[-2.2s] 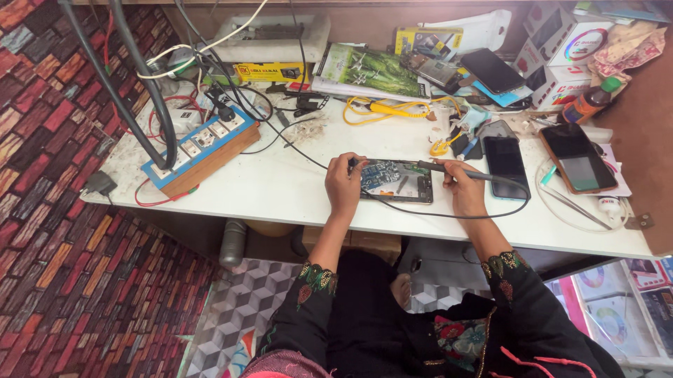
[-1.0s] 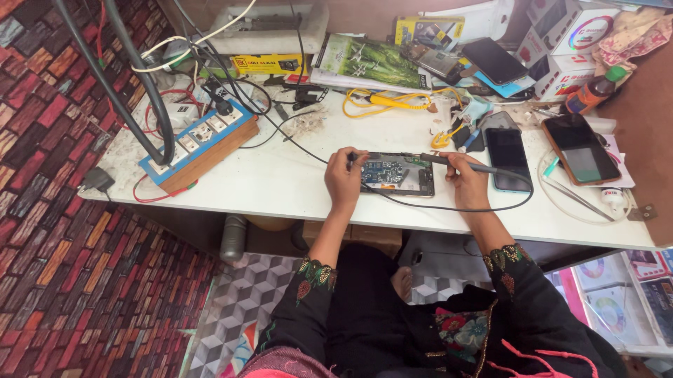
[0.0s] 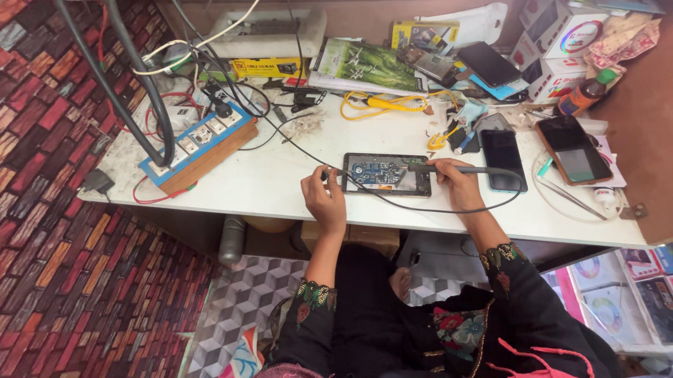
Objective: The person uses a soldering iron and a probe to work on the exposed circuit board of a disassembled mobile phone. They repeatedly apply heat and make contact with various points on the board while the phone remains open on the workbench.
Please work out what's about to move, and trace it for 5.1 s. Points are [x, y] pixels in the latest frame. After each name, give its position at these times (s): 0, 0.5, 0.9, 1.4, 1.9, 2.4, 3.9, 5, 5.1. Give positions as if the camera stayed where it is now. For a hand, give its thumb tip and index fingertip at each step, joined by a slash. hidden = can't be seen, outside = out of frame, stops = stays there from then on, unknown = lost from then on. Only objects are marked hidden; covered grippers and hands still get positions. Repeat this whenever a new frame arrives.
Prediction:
thin black-handled metal probe: [334, 172] [337, 173] [353, 173] stops
left hand: [336, 171]/[328, 166] [338, 171]/[330, 168] [357, 173]/[351, 173] stops

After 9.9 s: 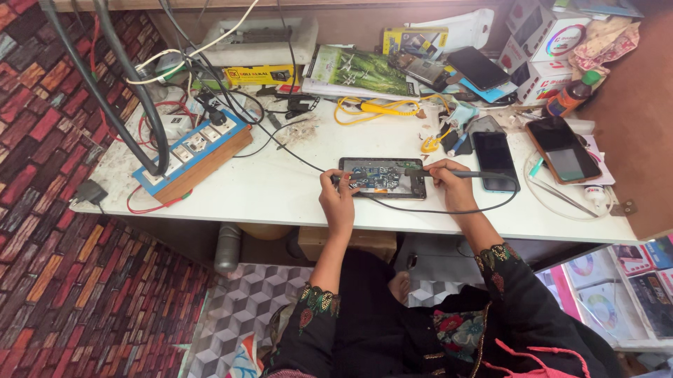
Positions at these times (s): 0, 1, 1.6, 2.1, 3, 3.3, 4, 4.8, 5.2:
thin black-handled metal probe: [343, 178] [345, 178] [345, 178] [345, 178] [347, 178] [346, 178] [348, 178] [355, 175] [362, 167]
left hand: [346, 174]/[344, 173] [350, 175]/[347, 170] [350, 175]/[348, 171] [350, 175]/[349, 172] [350, 175]/[349, 173] [350, 175]/[349, 172] [352, 175]/[351, 175] [358, 184]/[358, 174] [364, 183]/[366, 172]
right hand: [434, 171]/[427, 169] [436, 176]/[429, 175] [434, 175]/[427, 174] [434, 174]/[427, 174] [436, 172]/[429, 171] [436, 172]/[429, 172] [435, 169]/[428, 168] [436, 161]/[432, 154] [435, 162]/[431, 153]

